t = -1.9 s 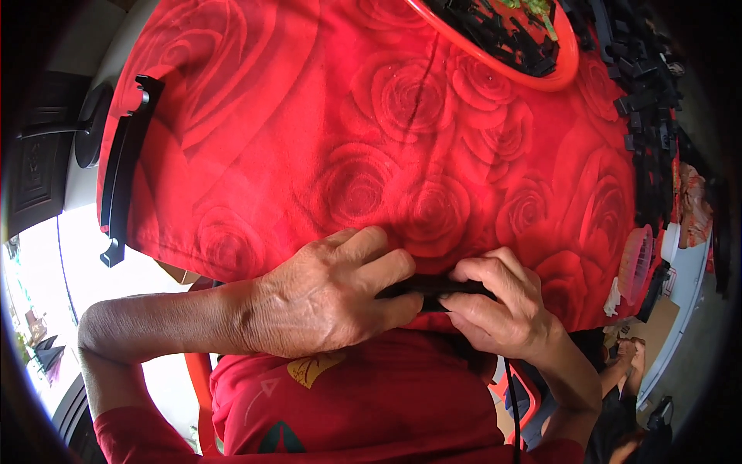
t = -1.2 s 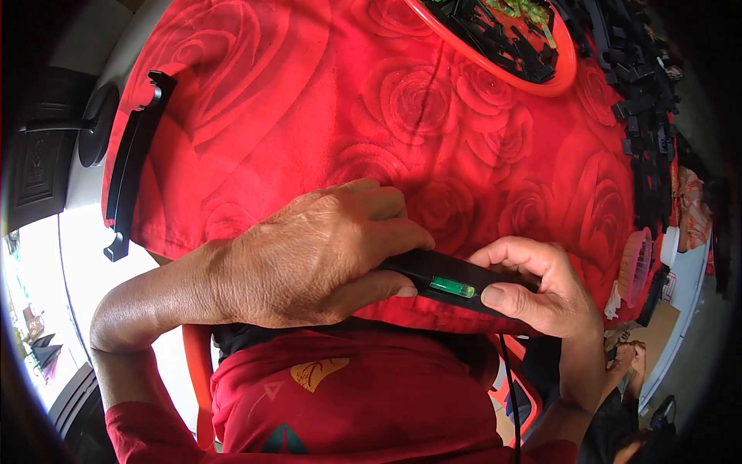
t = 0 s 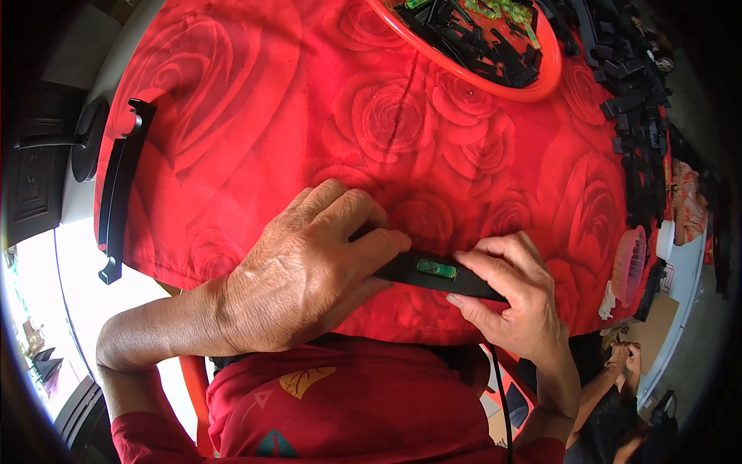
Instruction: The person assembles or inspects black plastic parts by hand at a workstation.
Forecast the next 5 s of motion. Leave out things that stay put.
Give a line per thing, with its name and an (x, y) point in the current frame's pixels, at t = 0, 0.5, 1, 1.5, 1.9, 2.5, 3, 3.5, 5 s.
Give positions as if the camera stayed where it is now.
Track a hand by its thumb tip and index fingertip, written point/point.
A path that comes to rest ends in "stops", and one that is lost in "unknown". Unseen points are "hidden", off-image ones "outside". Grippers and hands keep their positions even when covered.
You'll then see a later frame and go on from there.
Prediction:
long black plastic housing with green level vial: (420, 269) (414, 289) (396, 305) (395, 307) (395, 307) (391, 310) (388, 310) (393, 307) (414, 282)
left hand: (375, 285)/(403, 239) (367, 307)/(399, 268) (349, 328)/(373, 318) (350, 340)/(376, 320) (346, 341)/(370, 320) (333, 346)/(369, 320) (336, 346)/(370, 320) (343, 338)/(374, 320) (358, 309)/(400, 284)
right hand: (454, 294)/(462, 255) (450, 309)/(461, 285) (442, 317)/(430, 312) (431, 320)/(423, 312) (428, 323)/(417, 311) (413, 325)/(411, 313) (424, 324)/(420, 317) (429, 322)/(428, 317) (513, 146)/(518, 151)

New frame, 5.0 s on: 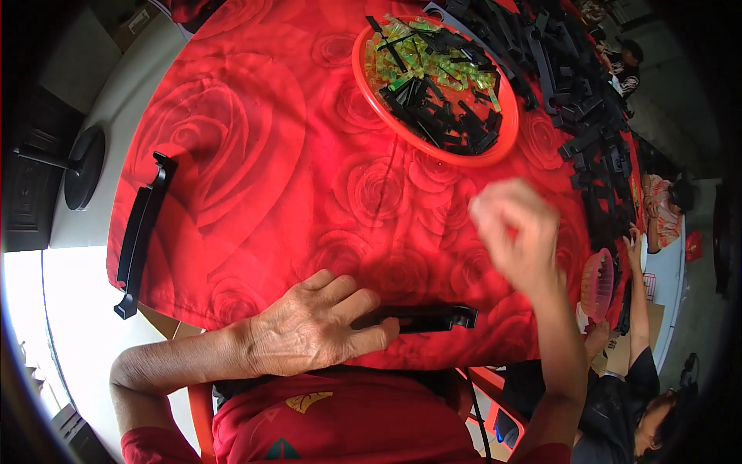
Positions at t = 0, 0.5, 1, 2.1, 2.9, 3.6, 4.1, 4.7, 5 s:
long black plastic housing with green level vial: (401, 319) (397, 328) (385, 347) (392, 338) (417, 330) (430, 325) (431, 325) (436, 337) (435, 342)
left hand: (356, 343)/(390, 321) (355, 338)/(378, 305) (361, 363)/(375, 312) (373, 349)/(377, 326) (393, 348)/(411, 319) (404, 339)/(415, 312) (403, 340)/(416, 315) (406, 353)/(430, 327) (405, 353)/(428, 329)
right hand: (476, 207)/(480, 210) (483, 119)/(485, 118) (452, 343)/(447, 339) (424, 358)/(421, 354) (458, 338)/(480, 313) (468, 333)/(510, 307) (462, 334)/(503, 306) (468, 344)/(507, 326) (469, 347)/(499, 337)

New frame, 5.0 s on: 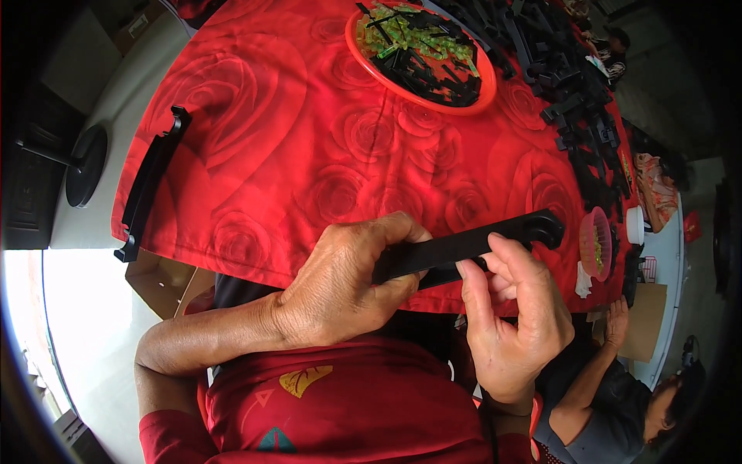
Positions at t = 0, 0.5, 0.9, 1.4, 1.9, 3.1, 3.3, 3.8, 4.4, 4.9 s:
long black plastic housing with green level vial: (434, 255) (430, 255) (430, 258) (431, 267) (430, 271) (410, 267) (412, 269) (416, 269) (416, 248) (421, 243)
left hand: (405, 275)/(425, 247) (405, 272)/(416, 248) (403, 276)/(420, 251) (420, 285)/(430, 258) (411, 287)/(424, 264) (387, 282)/(394, 265) (391, 289)/(397, 268) (396, 289)/(407, 270) (396, 265)/(398, 251) (403, 266)/(407, 247)
right hand: (468, 261)/(494, 232) (466, 265)/(498, 225) (466, 268)/(459, 230) (463, 276)/(456, 248) (460, 281)/(449, 257) (432, 271)/(430, 263) (434, 272)/(437, 264) (442, 270)/(437, 264) (460, 239)/(464, 230) (448, 242)/(453, 227)

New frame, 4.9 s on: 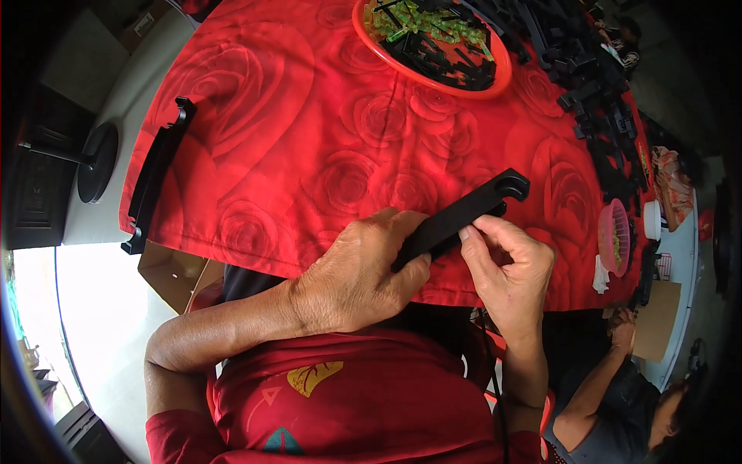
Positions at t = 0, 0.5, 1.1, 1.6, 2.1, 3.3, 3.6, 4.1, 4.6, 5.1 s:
left hand: (416, 256)/(421, 236) (410, 254)/(418, 240) (415, 263)/(411, 258) (425, 263)/(413, 258) (418, 263)/(411, 255) (411, 247)/(404, 220) (413, 258)/(405, 230) (400, 305)/(419, 250) (403, 311)/(424, 255) (404, 310)/(433, 245)
right hand: (465, 231)/(469, 216) (463, 246)/(473, 233) (467, 244)/(473, 234) (462, 239)/(464, 229) (461, 240)/(464, 235) (447, 233)/(448, 228) (450, 231)/(446, 231) (446, 224)/(441, 224) (460, 230)/(451, 234) (457, 230)/(451, 240)

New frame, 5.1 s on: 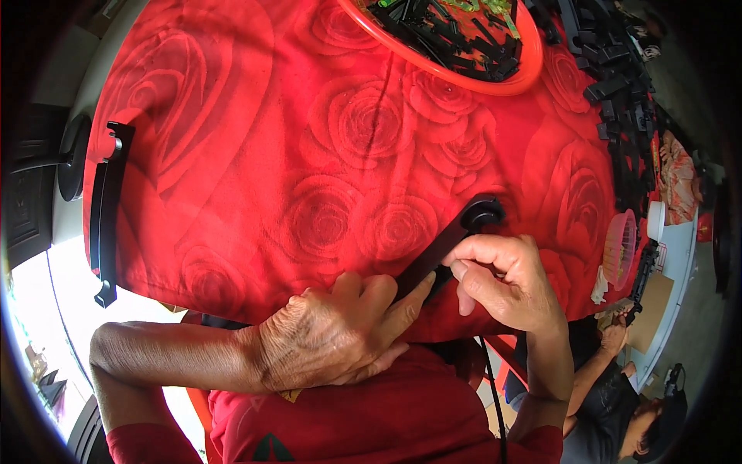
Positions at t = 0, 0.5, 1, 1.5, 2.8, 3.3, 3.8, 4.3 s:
right hand: (456, 266)/(447, 274) (455, 265)/(449, 275) (452, 266)/(445, 273) (464, 250)/(461, 223) (458, 254)/(444, 240) stops

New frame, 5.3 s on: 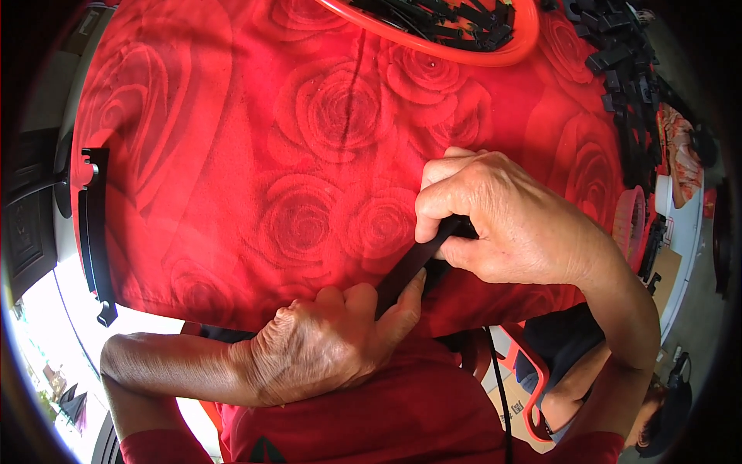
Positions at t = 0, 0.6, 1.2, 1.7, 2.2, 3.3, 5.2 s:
long black plastic housing with green level vial: (412, 266) (400, 273) (394, 350) (412, 352) (411, 348) (400, 328) (415, 339)
left hand: (378, 323)/(406, 285) (346, 325)/(379, 291) (357, 377)/(374, 350) (392, 362)/(402, 335) (391, 353)/(390, 329) (390, 335)/(377, 317) (358, 357)/(366, 358)
right hand: (451, 239)/(445, 235) (461, 272)/(445, 252) (480, 326)/(460, 316) (475, 350)/(448, 350) (471, 347)/(444, 352) (445, 329)/(438, 319) (443, 332)/(451, 321)

